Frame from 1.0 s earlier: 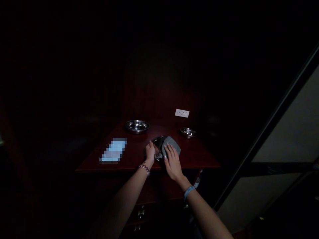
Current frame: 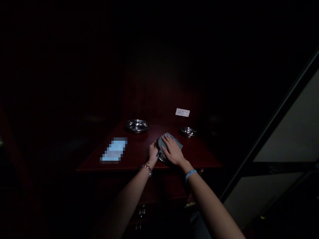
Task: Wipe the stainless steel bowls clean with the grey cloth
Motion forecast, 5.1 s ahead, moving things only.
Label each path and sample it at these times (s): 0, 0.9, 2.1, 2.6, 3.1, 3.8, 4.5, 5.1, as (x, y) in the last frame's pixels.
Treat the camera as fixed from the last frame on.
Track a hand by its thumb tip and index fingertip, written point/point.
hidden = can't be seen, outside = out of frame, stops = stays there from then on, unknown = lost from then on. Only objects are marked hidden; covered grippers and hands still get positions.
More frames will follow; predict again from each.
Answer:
right hand: (162, 148)/(162, 138) (163, 143)/(162, 137) (166, 140)/(166, 136) (167, 141)/(169, 136) (168, 141)/(169, 137) (170, 145)/(171, 138) (165, 142)/(164, 136) (168, 140)/(168, 137)

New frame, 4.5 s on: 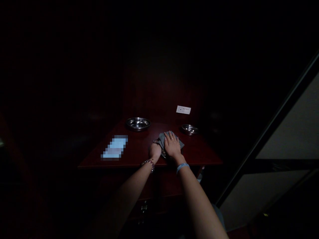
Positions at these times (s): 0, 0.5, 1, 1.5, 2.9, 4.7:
large stainless steel bowl: (167, 146) (169, 147) (169, 147) (169, 148) (170, 147) (177, 137)
grey cloth: (170, 143) (173, 141) (177, 143) (176, 144) hidden (180, 143)
left hand: (160, 143)/(162, 144) (157, 142)/(160, 146) (157, 141)/(160, 146) (157, 141)/(160, 146) (158, 141)/(161, 146) (172, 136)/(172, 143)
right hand: (165, 139)/(164, 133) (168, 137)/(168, 134) (177, 142)/(177, 137) (176, 145)/(176, 138) unknown

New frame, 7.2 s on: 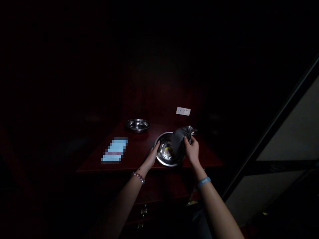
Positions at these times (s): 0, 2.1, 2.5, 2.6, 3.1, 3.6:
grey cloth: (180, 139) (172, 145) (175, 152) (174, 153) (170, 147) (179, 141)
right hand: (186, 137)/(185, 136) (162, 153)/(164, 146) (165, 157)/(170, 154) (164, 158)/(169, 157) (161, 157)/(161, 149) (175, 152)/(174, 145)

